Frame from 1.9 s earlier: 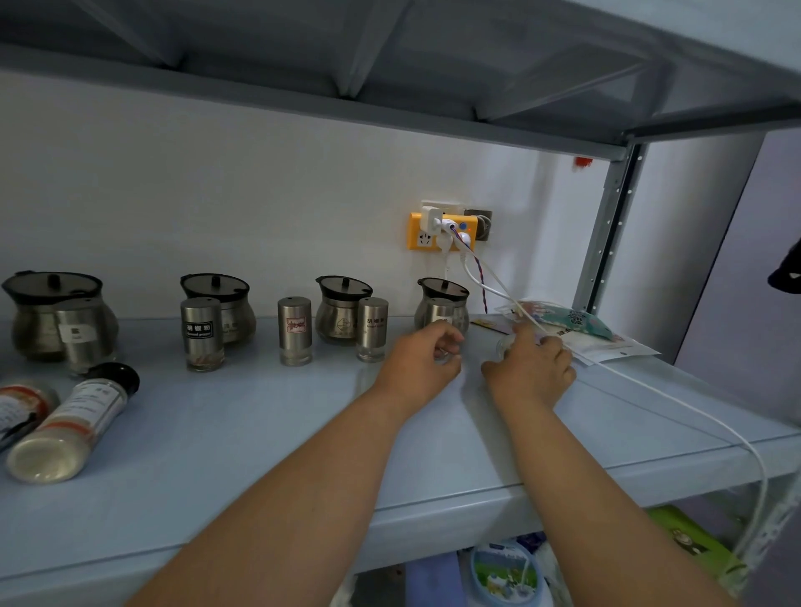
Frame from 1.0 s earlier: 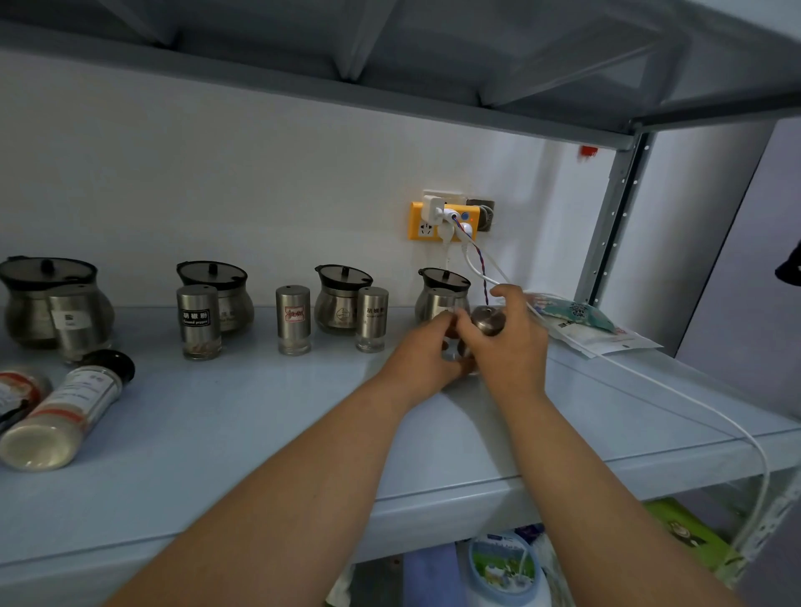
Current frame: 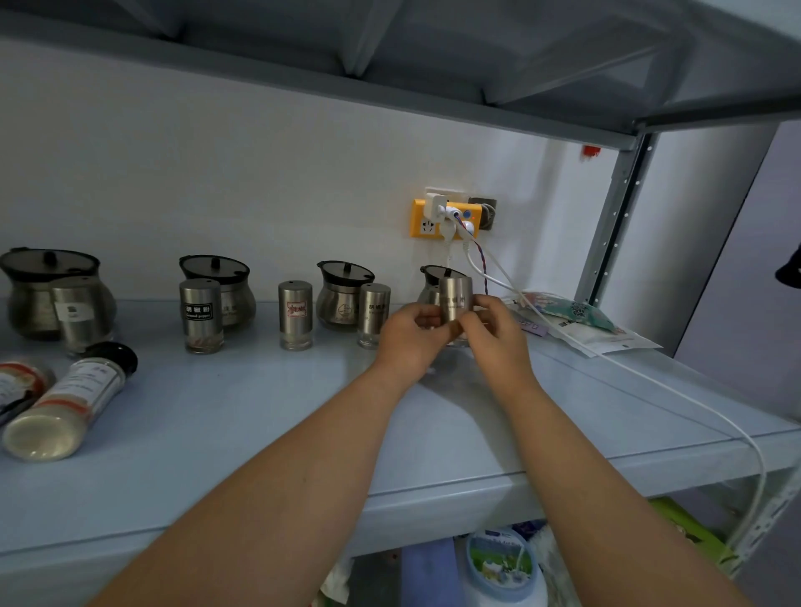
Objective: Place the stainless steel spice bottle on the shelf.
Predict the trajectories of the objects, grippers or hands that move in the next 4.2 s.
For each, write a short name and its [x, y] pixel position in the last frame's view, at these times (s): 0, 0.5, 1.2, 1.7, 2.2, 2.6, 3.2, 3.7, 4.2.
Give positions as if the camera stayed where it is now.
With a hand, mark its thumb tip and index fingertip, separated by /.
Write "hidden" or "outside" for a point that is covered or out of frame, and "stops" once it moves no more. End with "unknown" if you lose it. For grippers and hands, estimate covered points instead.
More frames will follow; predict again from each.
stainless steel spice shaker: [456, 304] [448, 301] [473, 300] [495, 304] [499, 311] stops
left hand: [464, 319]/[448, 308] [450, 301]/[439, 302] [449, 321]/[453, 299] [492, 322]/[505, 316] [507, 325]/[509, 324] [500, 326]/[504, 330] [499, 327]/[508, 330] [479, 349]/[491, 367] [316, 377]/[338, 398]
right hand: [460, 311]/[459, 297] [442, 329]/[435, 296] [454, 319]/[467, 300] [491, 327]/[486, 312] [501, 328]/[492, 324] [503, 331]/[495, 326] [506, 331]/[504, 320] [492, 345]/[490, 343] [334, 334]/[330, 340]

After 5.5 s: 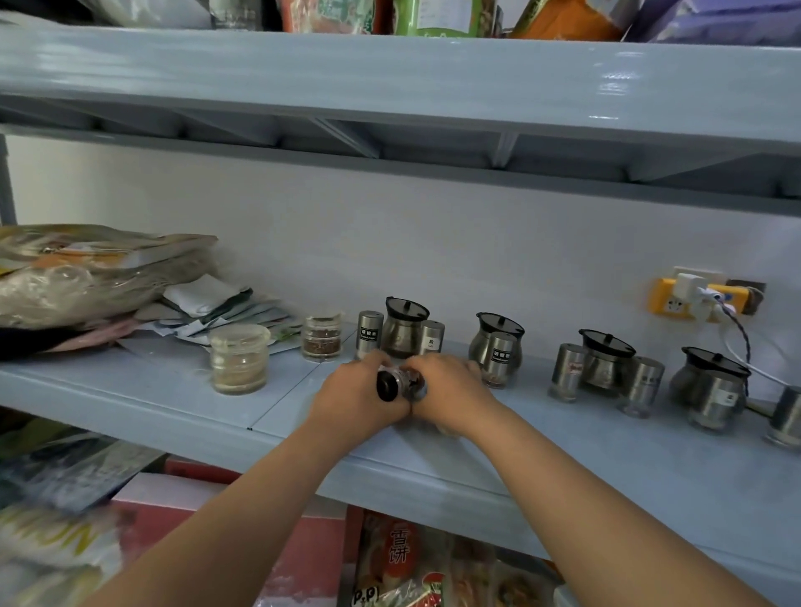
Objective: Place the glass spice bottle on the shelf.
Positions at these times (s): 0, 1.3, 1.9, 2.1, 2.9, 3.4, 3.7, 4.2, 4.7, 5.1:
black pepper glass bottle with black cap: [398, 383] [400, 364] stops
white pepper glass bottle with black cap: [456, 411] [456, 411] [456, 411] [456, 411] [456, 411] [456, 411] [456, 411] [456, 411] [464, 407] [479, 402]
left hand: [407, 398]/[393, 363] [399, 359]/[390, 342] [392, 368]/[391, 347] [393, 369]/[391, 347] [396, 372]/[394, 349] [394, 372]/[393, 349] [379, 359]/[388, 342] [386, 346]/[402, 342] [450, 390]/[454, 385] [481, 394]/[479, 390]
right hand: [411, 393]/[399, 376] [395, 369]/[406, 368] [405, 370]/[408, 364] [405, 370]/[408, 364] [407, 366]/[413, 358] [407, 363]/[412, 357] [415, 358]/[417, 357] [444, 355]/[451, 343] [456, 377]/[463, 361] [463, 378]/[473, 364]

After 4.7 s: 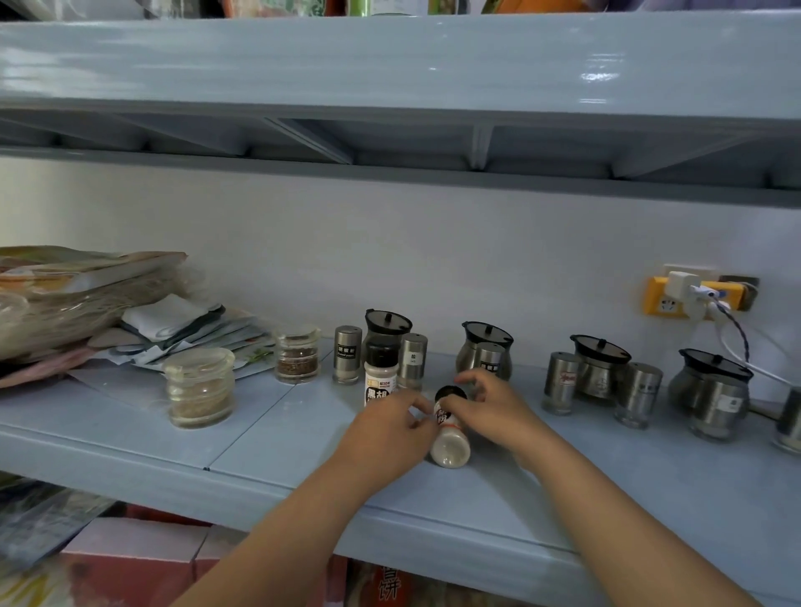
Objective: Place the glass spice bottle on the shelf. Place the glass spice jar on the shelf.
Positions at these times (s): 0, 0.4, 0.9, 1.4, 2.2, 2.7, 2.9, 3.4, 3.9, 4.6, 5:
white pepper glass bottle with black cap: [449, 429] [471, 424] [492, 388] [486, 393] [475, 392] stops
left hand: [432, 412]/[437, 406] [467, 414]/[465, 409] [490, 410]/[475, 382] [489, 415]/[472, 378] [476, 423]/[465, 381] [479, 422]/[462, 382] [480, 420]/[462, 384] [483, 412]/[452, 372] [499, 398]/[467, 362] [280, 366]/[268, 358] [183, 359]/[172, 342]
right hand: [439, 396]/[448, 377] [446, 397]/[459, 380] [481, 381]/[490, 362] [481, 391]/[488, 358] [464, 442]/[460, 386] [460, 441]/[462, 385] [461, 441]/[460, 385] [468, 442]/[462, 381] [460, 420]/[477, 358] [309, 438]/[336, 364] [210, 414]/[247, 346]

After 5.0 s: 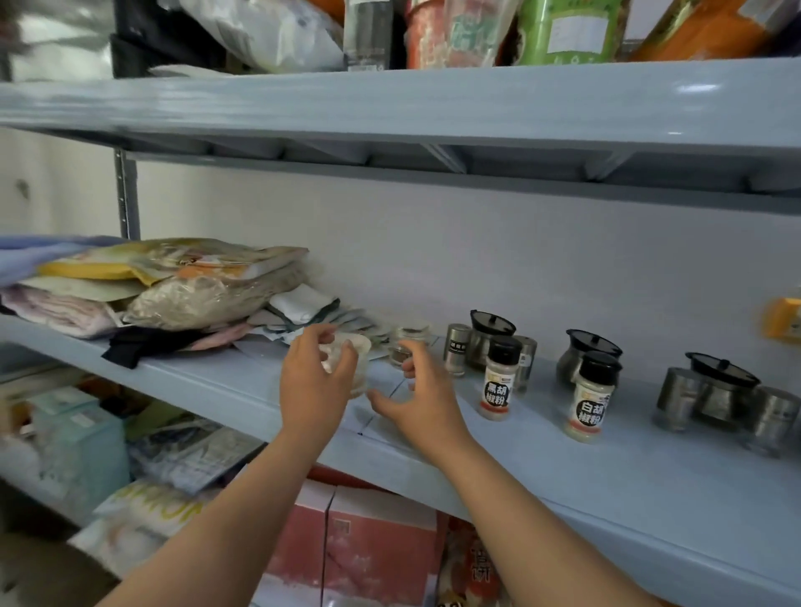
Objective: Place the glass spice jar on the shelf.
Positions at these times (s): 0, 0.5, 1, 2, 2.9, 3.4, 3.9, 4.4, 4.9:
glass jar of pale spice: [347, 364] [345, 363] [349, 364] [510, 390] [696, 439] [686, 437] [679, 434] [683, 434] [688, 435]
left hand: [346, 341]/[335, 326] [364, 359]/[333, 326] [367, 363]/[343, 332] [552, 397]/[525, 353] [746, 455]/[728, 401] [728, 455]/[704, 400] [708, 452]/[687, 398] [716, 453]/[685, 396] [682, 432]/[674, 418]
right hand: [368, 389]/[394, 334] [341, 388]/[353, 329] [356, 386]/[354, 336] [509, 420]/[526, 353] [714, 468]/[734, 402] [708, 462]/[732, 407] [711, 465]/[736, 398] [709, 461]/[749, 395] [702, 453]/[719, 404]

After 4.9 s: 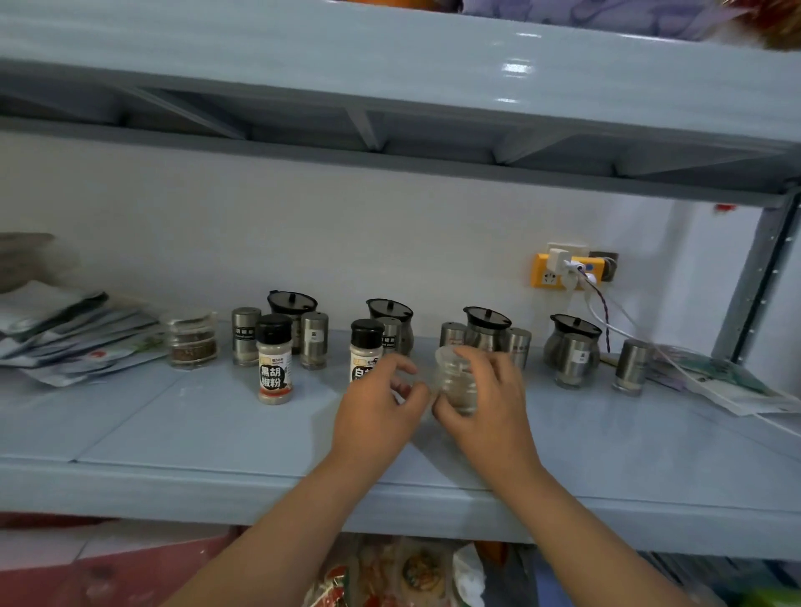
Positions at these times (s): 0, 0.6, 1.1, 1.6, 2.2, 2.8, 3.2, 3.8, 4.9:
glass jar of dark spice: [192, 339] [192, 339] [192, 339] [194, 341] [188, 345] [179, 350] [171, 358] [203, 384] [510, 408]
left hand: [422, 380]/[418, 369] [224, 359]/[219, 355] [145, 354]/[135, 345] [171, 325]/[151, 303] [147, 322]/[141, 307] [134, 324]/[147, 316] [132, 334]/[144, 319] [171, 357]/[178, 342] [522, 404]/[517, 371]
right hand: [438, 395]/[449, 349] [233, 404]/[239, 359] [148, 391]/[175, 342] [154, 354]/[203, 304] [142, 363]/[188, 311] [139, 361]/[168, 314] [133, 370]/[166, 316] [158, 402]/[196, 336] [503, 429]/[520, 370]

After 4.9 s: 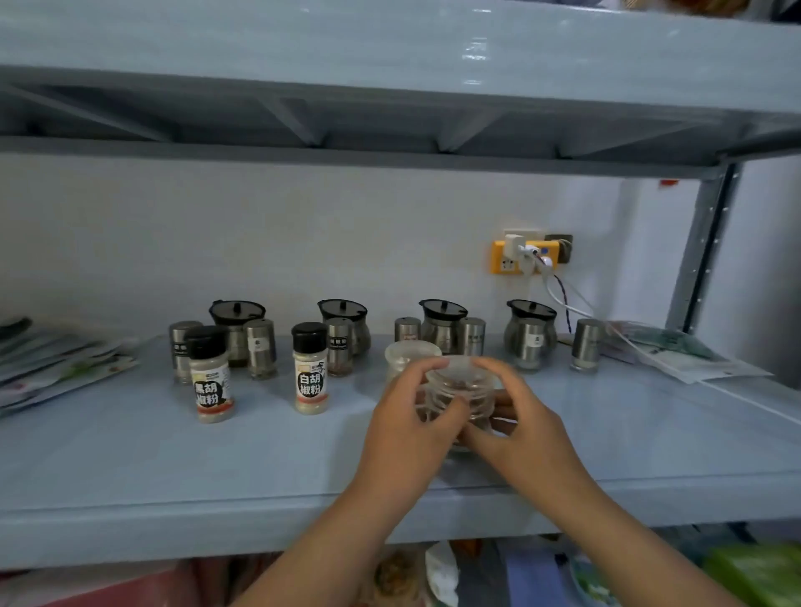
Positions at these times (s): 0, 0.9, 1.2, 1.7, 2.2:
glass jar of dark spice: [459, 400] [520, 378] [519, 374] stops
left hand: [466, 396]/[459, 362] [517, 381]/[517, 345] [509, 385]/[502, 340] [503, 392]/[496, 359] [503, 393]/[508, 361]
right hand: [447, 425]/[459, 361] [514, 391]/[522, 343] [513, 394]/[526, 340] [510, 395]/[532, 337] [514, 392]/[532, 333]

